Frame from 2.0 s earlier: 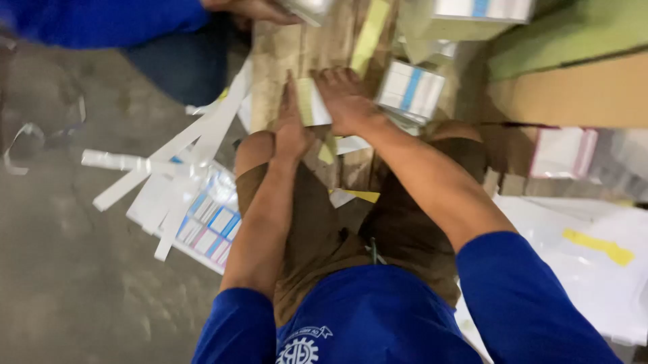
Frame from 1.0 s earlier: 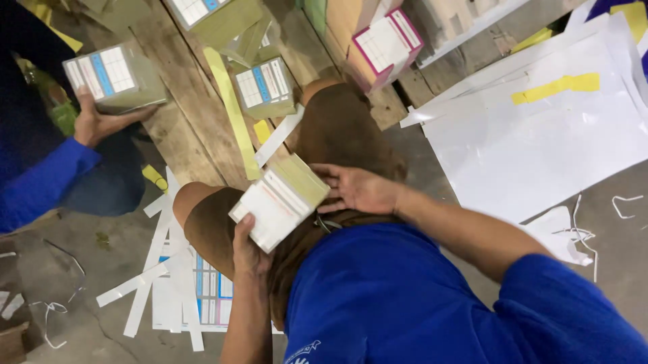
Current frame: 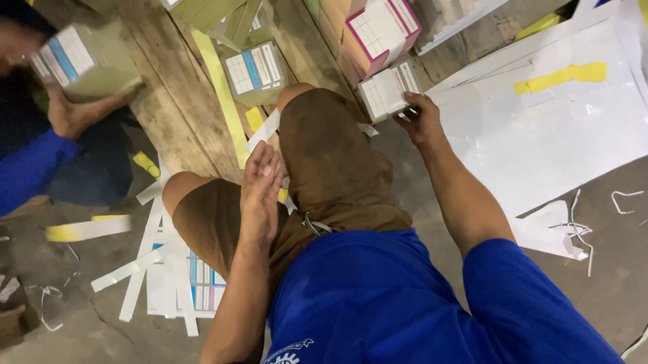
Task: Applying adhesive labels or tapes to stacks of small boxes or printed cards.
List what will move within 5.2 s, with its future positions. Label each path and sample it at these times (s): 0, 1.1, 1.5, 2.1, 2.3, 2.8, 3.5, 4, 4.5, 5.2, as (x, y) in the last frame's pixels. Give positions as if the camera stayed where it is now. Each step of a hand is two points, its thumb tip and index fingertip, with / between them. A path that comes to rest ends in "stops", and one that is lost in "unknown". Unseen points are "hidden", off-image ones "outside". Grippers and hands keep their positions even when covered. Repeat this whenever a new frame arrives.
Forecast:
white card stack with paper band: (390, 91) (337, 113) stops
long yellow and white adhesive strip: (144, 253) (144, 253) (144, 253) (144, 253) (144, 253) (144, 253) (191, 268) (191, 263) (182, 254) (152, 317)
left hand: (268, 168)/(263, 143) (143, 291)/(143, 288) (190, 264)/(172, 266) (196, 257)/(195, 255) (209, 259)/(208, 257) (192, 272)/(189, 272) (189, 282)/(181, 279) (197, 281)/(195, 280) (185, 276)/(186, 285) (139, 325)/(146, 328)
right hand: (411, 93)/(408, 91) (327, 113)/(358, 77) (300, 130)/(311, 91) (315, 110)/(315, 78) (328, 100)/(328, 78) (329, 109)/(316, 85) (325, 109)/(315, 88) (321, 105)/(309, 90) (321, 101)/(307, 81) (315, 113)/(300, 96)

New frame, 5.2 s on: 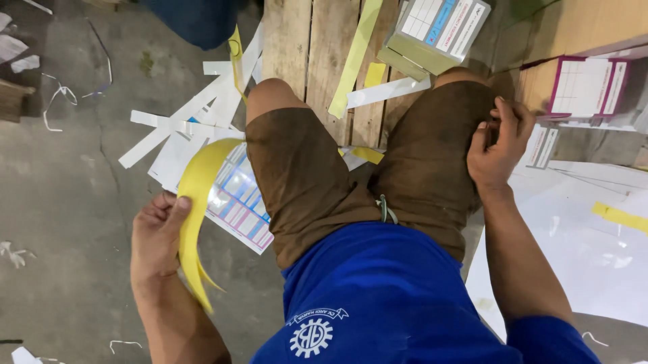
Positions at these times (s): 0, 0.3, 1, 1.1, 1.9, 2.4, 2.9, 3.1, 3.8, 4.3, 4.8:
long yellow and white adhesive strip: (194, 197) (174, 207) (177, 180) (162, 180) (334, 95) (333, 87) (327, 86) (332, 136) stops
card stack with blue stripe: (440, 25) (440, 25) (440, 25) (440, 25) (440, 25) (440, 25) (440, 25) (419, 27) (418, 30) (417, 30) (386, 63)
left hand: (184, 199)/(187, 205) (157, 165)/(149, 175) (170, 156)/(160, 156) (156, 152)/(159, 152) (329, 37)/(321, 16) (333, 73)/(326, 46) (323, 56)/(313, 44) (342, 37)/(344, 30) (367, 17)/(371, 32) (369, 17)/(370, 28) (350, 51)/(337, 36)
right hand: (486, 124)/(496, 100) (480, 123)/(486, 102) (488, 131)/(491, 110) (484, 130)/(488, 109) (334, 135)/(332, 136) (363, 121)/(368, 113) (484, 40)/(473, 33) (462, 35)/(449, 30) (443, 41)/(435, 39) (439, 41)/(434, 41) (412, 77)/(412, 63)

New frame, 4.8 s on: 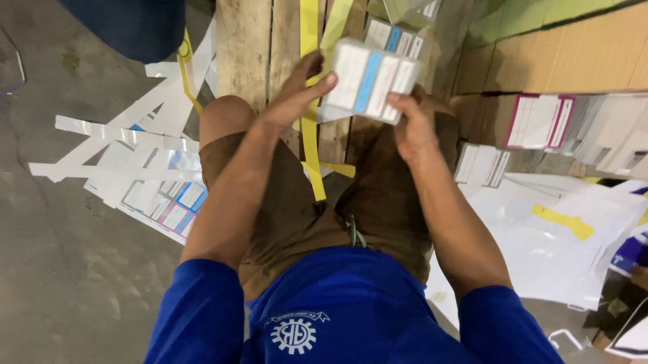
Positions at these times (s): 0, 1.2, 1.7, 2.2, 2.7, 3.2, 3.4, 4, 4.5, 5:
card stack with blue stripe: (371, 82) (311, 97) (303, 89) (309, 95) (324, 96) (325, 96) (330, 94) (327, 93) (328, 94) (322, 97)
left hand: (337, 74)/(320, 54) (317, 134)/(272, 66) (330, 112)/(264, 85) (312, 105)/(286, 91) (312, 106)/(320, 58) (311, 113)/(321, 60) (313, 106)/(322, 60) (323, 116)/(317, 59) (313, 108)/(320, 60) (316, 106)/(317, 56)
right hand: (396, 98)/(396, 82) (316, 115)/(339, 61) (315, 112)/(337, 56) (318, 123)/(335, 63) (320, 125)/(345, 69) (349, 118)/(356, 87) (341, 122)/(349, 91) (326, 136)/(346, 89) (328, 126)/(360, 84) (321, 127)/(339, 66)

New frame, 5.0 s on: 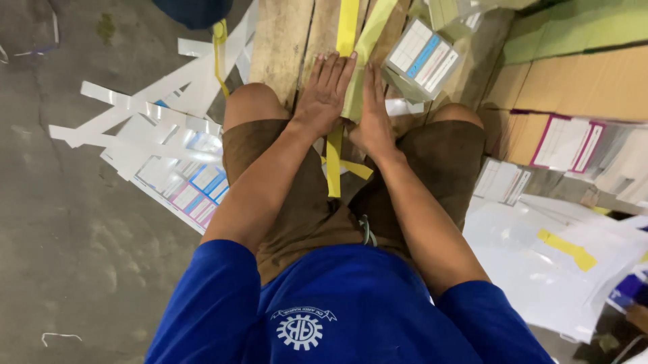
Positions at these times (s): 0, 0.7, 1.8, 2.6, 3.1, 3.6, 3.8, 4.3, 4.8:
card stack with blue stripe: (349, 93) (335, 89) (343, 93) (346, 115) (344, 102) (342, 95) (344, 93) (349, 87) (347, 105)
left hand: (341, 101)/(351, 51) (292, 70)/(318, 73) (322, 107)/(329, 52) (331, 125)/(327, 86) (333, 101)/(319, 78) (335, 92)/(330, 93) (335, 87)/(331, 92) (309, 46)/(317, 67) (394, 61)/(364, 82)
right hand: (344, 123)/(371, 64) (347, 117)/(363, 65) (346, 125)/(368, 70) (362, 117)/(375, 87) (363, 99)/(365, 92) (359, 92)/(356, 94) (359, 90)/(355, 88) (401, 95)/(389, 92) (345, 146)/(351, 130)

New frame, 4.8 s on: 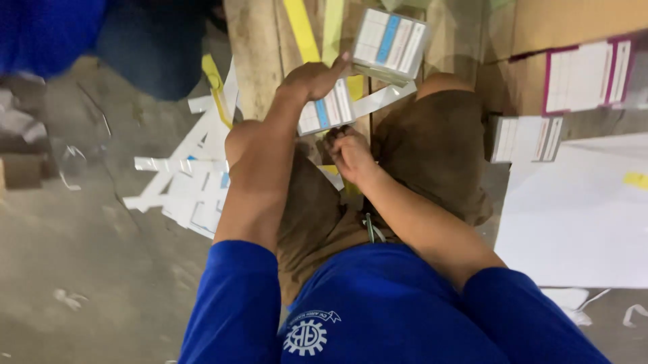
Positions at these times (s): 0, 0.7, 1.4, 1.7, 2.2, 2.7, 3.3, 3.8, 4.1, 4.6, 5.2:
long yellow and white adhesive strip: (304, 35) (304, 35) (304, 35) (316, 64) (324, 56) (319, 57) (305, 42) (308, 43) (297, 38) (322, 126) (364, 57)
card stack with blue stripe: (326, 107) (330, 108) (335, 104) (323, 94) stops
left hand: (346, 54)/(332, 81) (350, 54)/(333, 84) (354, 48)/(348, 78) (298, 34)/(306, 42) (269, 64)/(278, 59) (308, 45)/(318, 41) (297, 47)/(297, 22) (310, 38)/(287, 19) (300, 45)/(297, 42) (311, 108)/(311, 95) (316, 128)/(321, 116)
right hand: (334, 147)/(337, 130) (334, 141)/(334, 125) (335, 143)/(339, 115) (344, 158)/(357, 146) (343, 146)/(353, 139) (330, 144)/(325, 132) (318, 125)/(317, 117) (321, 117)/(320, 108) (325, 114)/(327, 107) (330, 124)/(331, 114) (307, 130)/(315, 108)

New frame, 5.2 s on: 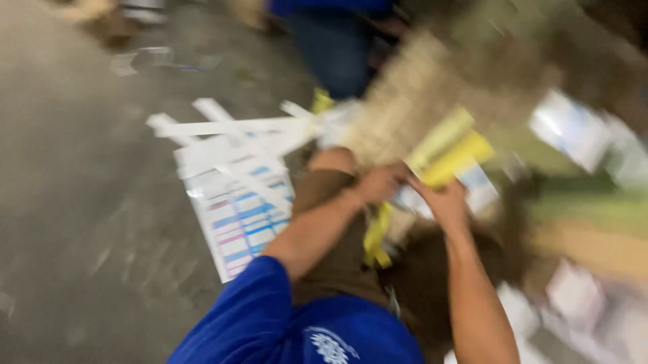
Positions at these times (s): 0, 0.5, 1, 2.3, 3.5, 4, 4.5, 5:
long yellow and white adhesive strip: (451, 165) (447, 191) (460, 191) (413, 172) (423, 165) stops
left hand: (399, 184)/(410, 179) (411, 196)/(413, 193) (414, 191)/(419, 188) (410, 180)/(412, 177) (419, 178)/(417, 173) (415, 178)/(414, 175) stops
right hand: (411, 181)/(425, 172) (415, 190)/(428, 189) (434, 175)/(435, 183) (385, 224)/(382, 215) (420, 181)/(424, 176) stops

